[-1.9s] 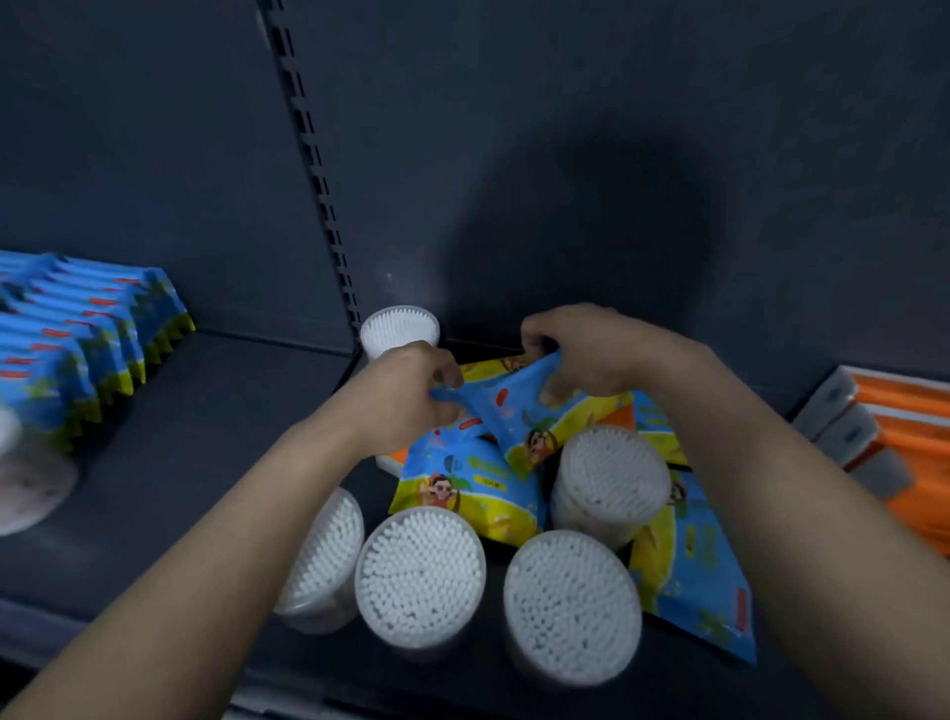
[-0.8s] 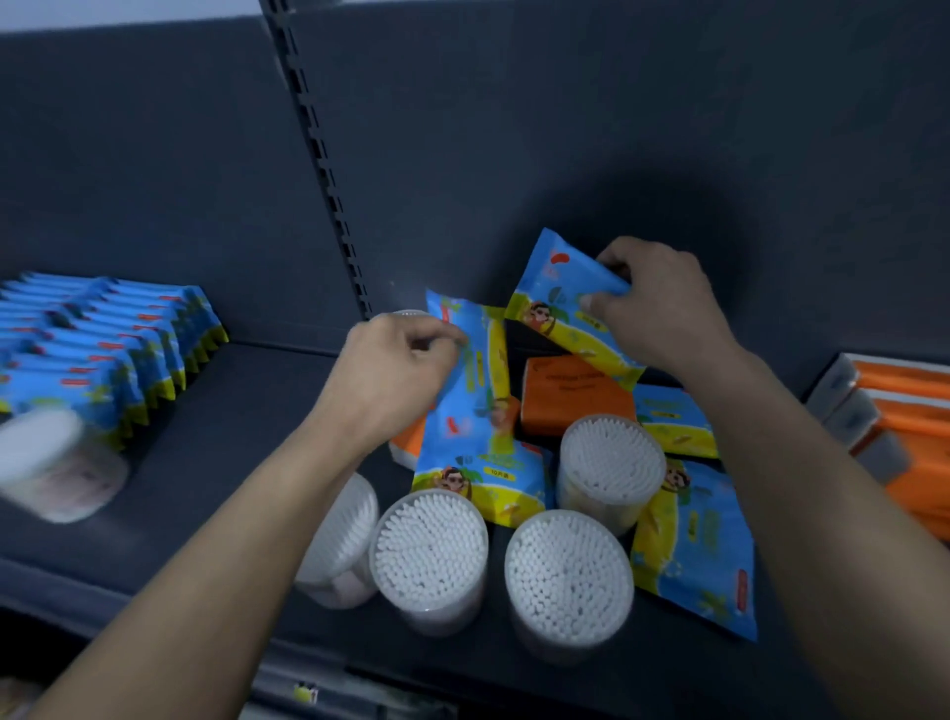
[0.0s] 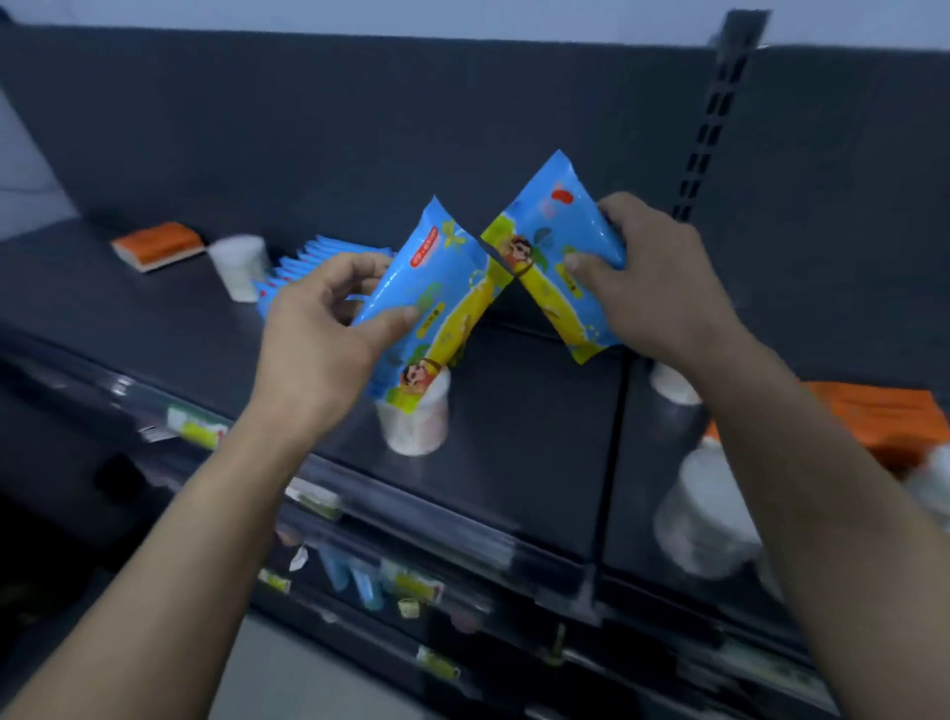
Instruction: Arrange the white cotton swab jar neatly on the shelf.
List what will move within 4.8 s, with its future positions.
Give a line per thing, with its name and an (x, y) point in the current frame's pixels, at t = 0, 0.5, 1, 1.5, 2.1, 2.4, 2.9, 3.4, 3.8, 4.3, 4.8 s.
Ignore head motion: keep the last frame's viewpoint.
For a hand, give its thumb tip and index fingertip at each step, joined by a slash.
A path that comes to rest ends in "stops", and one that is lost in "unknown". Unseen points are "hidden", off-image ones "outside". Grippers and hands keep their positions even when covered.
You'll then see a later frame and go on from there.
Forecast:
blue and yellow wipes pack: (561, 255) (319, 248) (339, 267) (328, 308) (330, 329) (316, 332) (285, 335) stops
blue and yellow wipes pack: (427, 304) (170, 304) (260, 316) (280, 324) (283, 324) (267, 318) (241, 307) (276, 304) (276, 304) (276, 304) hidden
left hand: (420, 307)/(411, 272) (183, 322)/(170, 289) (260, 323)/(274, 299) (278, 324)/(292, 305) (277, 330)/(283, 300) (264, 324)/(273, 292) (244, 306)/(253, 285) (235, 280)/(243, 274) (238, 259)/(251, 254) (389, 322)/(410, 318) (793, 559)/(810, 556)
right hand: (569, 247)/(580, 237) (321, 235)/(328, 224) (333, 259)/(339, 250) (324, 305)/(315, 288) (318, 327)/(316, 311) (302, 325)/(306, 312) (274, 324)/(282, 308) (270, 319)/(283, 292) (296, 291)/(318, 271) (485, 393)/(516, 359) outside

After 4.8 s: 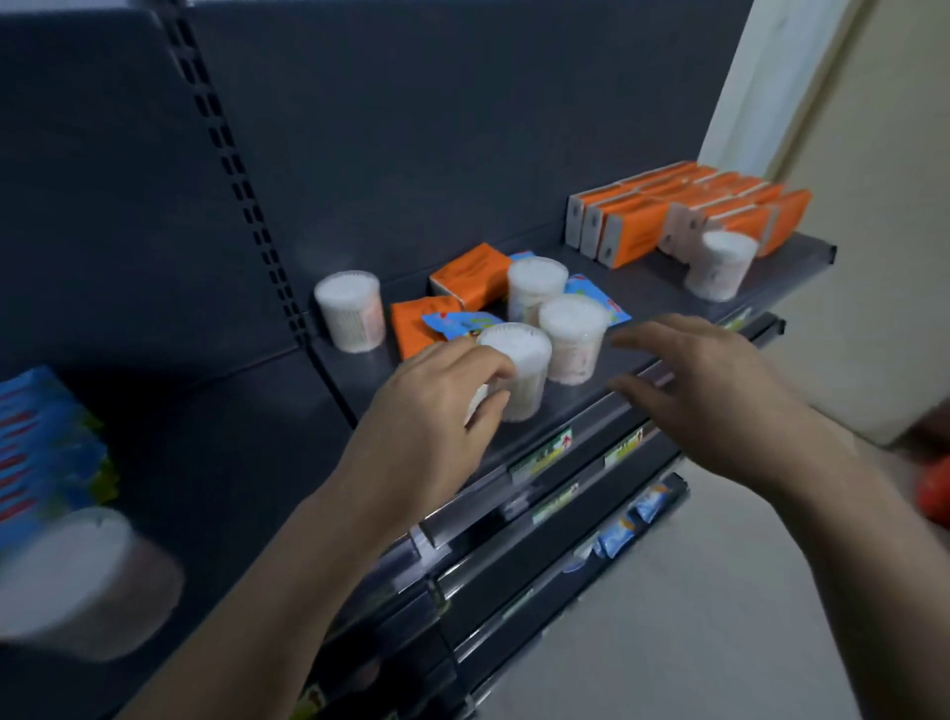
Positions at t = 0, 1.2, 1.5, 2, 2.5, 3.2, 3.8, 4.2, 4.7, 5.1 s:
blue and yellow wipes pack: (463, 324) (482, 318) (482, 267) (498, 256) (522, 228) (321, 388) outside outside outside outside
blue and yellow wipes pack: (600, 301) (600, 301) (587, 302) (588, 302) (605, 189) (408, 243) outside outside outside outside
left hand: (501, 391)/(507, 381) (477, 328)/(461, 316) (470, 278)/(458, 264) (487, 264)/(471, 256) (511, 244)/(496, 237) (310, 432)/(287, 439) outside outside outside outside
right hand: (611, 381)/(609, 340) (571, 273)/(559, 263) (575, 306)/(574, 279) (578, 307)/(581, 264) (610, 192)/(615, 184) (395, 250)/(378, 226) outside outside outside outside

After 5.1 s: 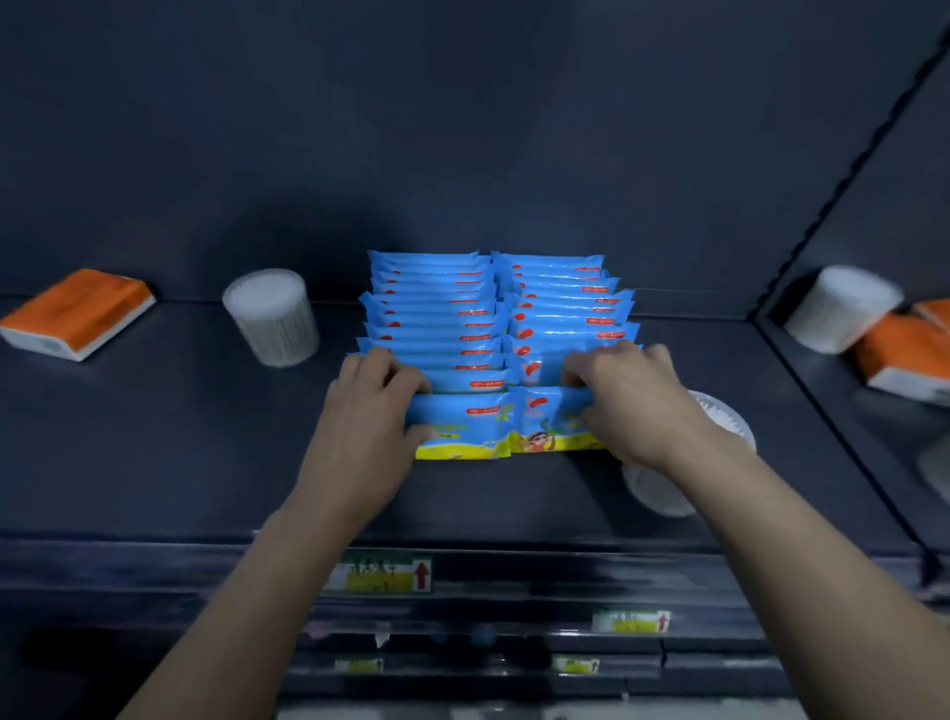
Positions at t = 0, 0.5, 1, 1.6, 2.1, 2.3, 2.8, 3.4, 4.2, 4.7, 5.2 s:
blue and yellow wipes pack: (564, 419) (563, 409) (567, 409) (630, 413) (630, 413) hidden hidden hidden hidden hidden hidden
orange tissue pack: (905, 358) (905, 358) (905, 358) (905, 358) (905, 358) (905, 358) (905, 358) (915, 358) (928, 347) outside outside
orange tissue pack: (935, 313) (935, 313) (935, 313) (935, 313) (935, 313) (935, 313) (935, 313) outside outside outside outside
left hand: (426, 436)/(417, 396) (430, 445)/(418, 392) (424, 452)/(422, 387) (653, 362)/(650, 350) outside outside outside outside/(919, 321) outside/(924, 315) outside outside
right hand: (586, 398)/(563, 374) (585, 389)/(575, 356) (597, 377)/(580, 347) (787, 414)/(789, 367) outside outside outside outside outside outside outside

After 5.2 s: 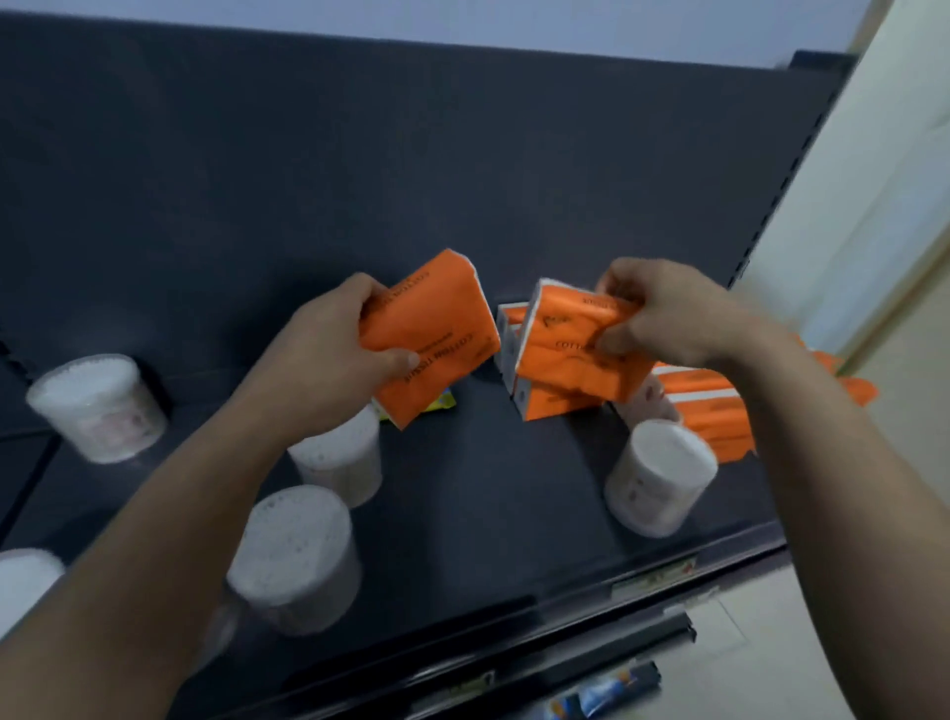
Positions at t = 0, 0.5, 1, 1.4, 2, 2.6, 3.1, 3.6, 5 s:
blue and yellow wipes pack: (438, 401) (438, 401) (438, 401) (438, 401) (438, 401) (438, 401) (400, 402) (411, 362) (227, 350)
orange tissue pack: (430, 336) (500, 400) (570, 429) (612, 417) (617, 417) hidden hidden hidden hidden
orange tissue pack: (579, 341) (622, 389) (647, 371) (689, 357) (689, 357) hidden hidden hidden hidden
white cotton swab jar: (338, 454) (338, 454) (338, 454) (338, 454) (338, 454) (338, 454) (338, 454) (349, 442) (109, 496)
left hand: (422, 351)/(403, 307) (491, 418)/(488, 376) (551, 443)/(531, 405) (596, 427)/(567, 379) (534, 422)/(520, 394) (317, 394)/(305, 376) (327, 394)/(315, 380) (370, 457)/(348, 367) (111, 521)/(118, 421)
right hand: (597, 345)/(598, 306) (591, 380)/(565, 348) (615, 358)/(589, 342) (654, 340)/(628, 336) (582, 352)/(560, 342) (427, 371)/(415, 353) (391, 418)/(403, 362) (417, 352)/(409, 327) (220, 349)/(202, 318)

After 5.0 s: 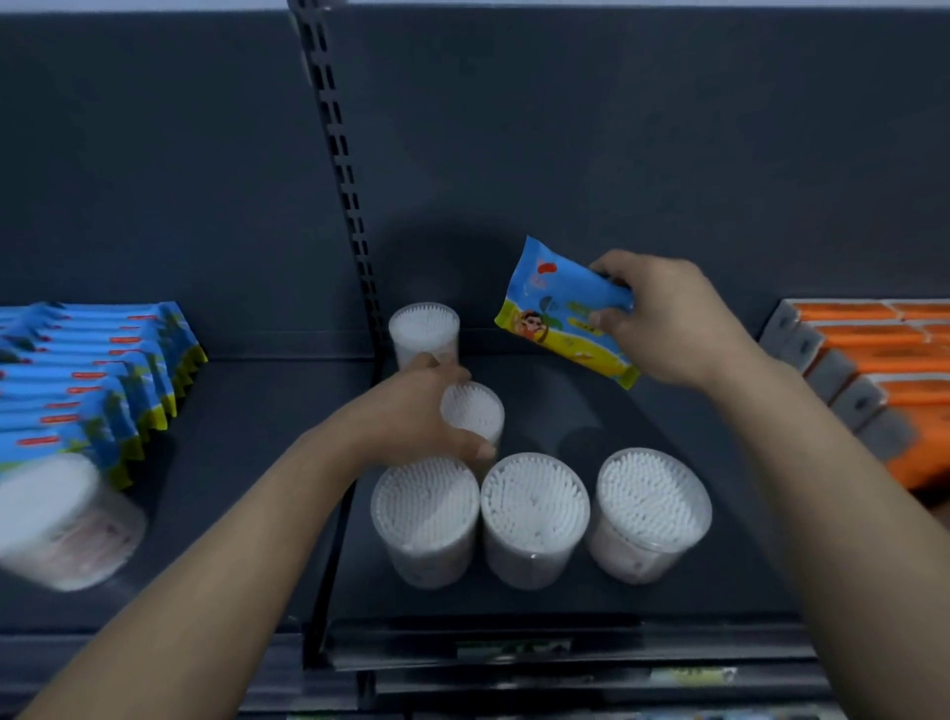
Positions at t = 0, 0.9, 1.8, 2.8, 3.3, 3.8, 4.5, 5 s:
blue and yellow wipes pack: (568, 313) (116, 350) outside outside stops
left hand: (497, 444)/(474, 362) outside outside outside outside outside outside outside
right hand: (596, 312)/(581, 282) (99, 357)/(73, 325) outside outside outside outside outside outside

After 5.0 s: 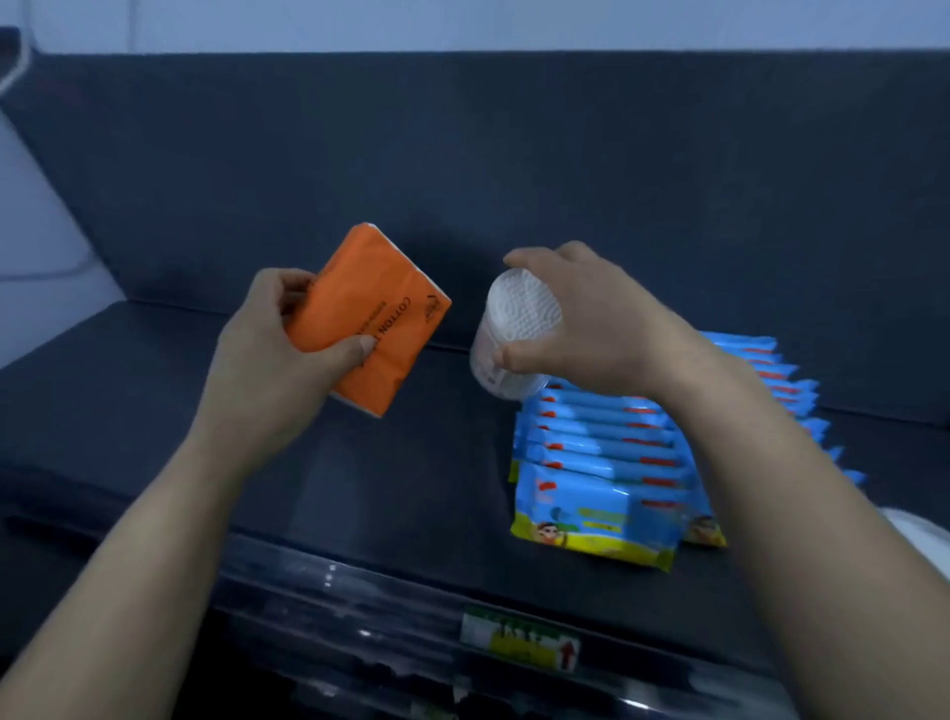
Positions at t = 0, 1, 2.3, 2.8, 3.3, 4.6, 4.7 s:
orange tissue pack: (370, 318) outside outside outside outside outside outside
white cotton swab jar: (515, 334) outside outside outside outside stops
left hand: (370, 331)/(321, 268) outside outside outside outside outside outside
right hand: (493, 348)/(495, 244) outside outside outside outside outside outside

